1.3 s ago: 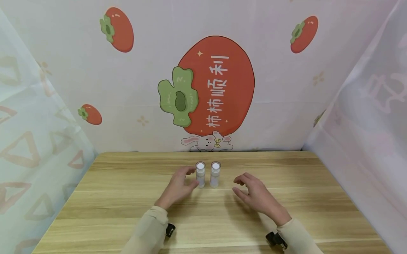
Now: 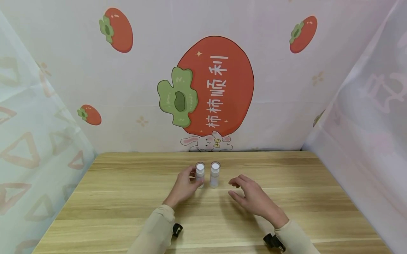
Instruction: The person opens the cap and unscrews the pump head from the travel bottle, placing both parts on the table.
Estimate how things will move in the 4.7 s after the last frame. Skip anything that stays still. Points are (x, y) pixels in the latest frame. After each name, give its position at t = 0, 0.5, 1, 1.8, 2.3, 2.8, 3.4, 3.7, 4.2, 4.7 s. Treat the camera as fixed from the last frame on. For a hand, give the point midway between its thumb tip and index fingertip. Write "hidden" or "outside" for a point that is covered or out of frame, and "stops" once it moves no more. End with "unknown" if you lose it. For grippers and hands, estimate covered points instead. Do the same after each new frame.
clear travel bottle: (200, 181) (198, 181) (198, 182) (203, 186) (206, 188) stops
clear plastic cap: (200, 169) (201, 171) (206, 173) (217, 181) (220, 185) (222, 186) stops
white pump head: (200, 171) (201, 172) (205, 175) (215, 182) (218, 185) (220, 186) stops
left hand: (199, 175) (199, 177) (202, 180) (207, 186) (210, 188) stops
right hand: (226, 190) (224, 189) (221, 184) (218, 184) (216, 185) stops

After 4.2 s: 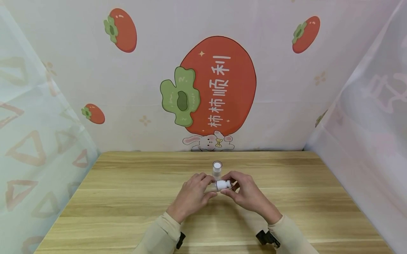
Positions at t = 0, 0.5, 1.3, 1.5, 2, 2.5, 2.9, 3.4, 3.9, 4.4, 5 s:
clear travel bottle: (211, 187) (211, 186) (211, 187) (211, 187) (209, 188) (206, 188) (202, 186) stops
clear plastic cap: (225, 185) (225, 184) (225, 186) (227, 185) (230, 185) (233, 183) (237, 182) (240, 184) (245, 181) (244, 179) (243, 178)
white pump head: (223, 185) (223, 184) (223, 186) (223, 185) (220, 186) (218, 185) (214, 183) stops
left hand: (213, 189) (213, 188) (213, 189) (213, 189) (211, 190) (208, 190) (205, 188) stops
right hand: (218, 188) (218, 187) (218, 188) (218, 188) (222, 188) (227, 185) (231, 184) (236, 185) (242, 182) stops

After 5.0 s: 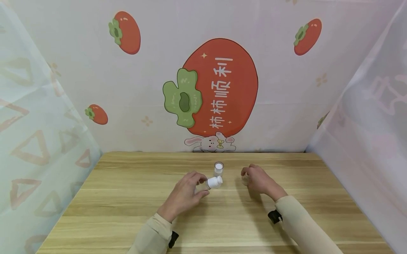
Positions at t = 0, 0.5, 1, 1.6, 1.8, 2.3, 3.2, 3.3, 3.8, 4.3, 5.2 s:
clear travel bottle: (202, 186) (202, 187) (203, 187) (204, 187) (205, 187) (208, 188) (213, 189) stops
white pump head: (215, 182) (215, 183) (216, 183) (217, 183) (218, 184) (221, 185) (225, 187) stops
left hand: (205, 188) (205, 189) (206, 189) (207, 190) (208, 190) (211, 190) (215, 191) stops
right hand: (244, 181) (242, 180) (240, 176) (241, 175) (240, 176) (231, 182) (219, 190) stops

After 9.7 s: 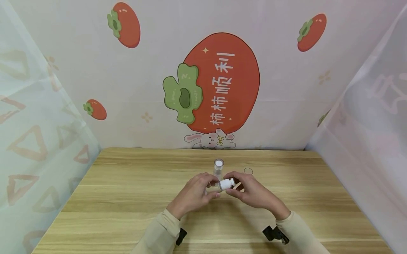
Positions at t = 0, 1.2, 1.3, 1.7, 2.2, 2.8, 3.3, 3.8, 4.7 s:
white pump head: (227, 184) (229, 188) (230, 188) (231, 186) (237, 186) (248, 184) (256, 184) (259, 184) (263, 187)
right hand: (221, 187) (221, 189) (222, 189) (222, 188) (228, 187) (238, 183) (243, 183) (249, 182) (255, 186)

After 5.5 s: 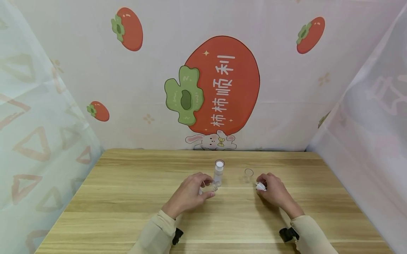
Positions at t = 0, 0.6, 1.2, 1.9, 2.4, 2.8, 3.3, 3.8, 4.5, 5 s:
clear travel bottle: (207, 188) (202, 186) (190, 181) (178, 178) (170, 176) (165, 175) (160, 175) stops
white pump head: (261, 187) (260, 187) (248, 205) stops
left hand: (211, 189) (206, 185) (193, 181) (181, 177) (173, 176) (167, 173) (159, 172) (157, 171) (174, 166) (195, 172)
right hand: (255, 188) (255, 185) (252, 183) (250, 184) (246, 184) (243, 185) (241, 186) (239, 186) (238, 184) (241, 184)

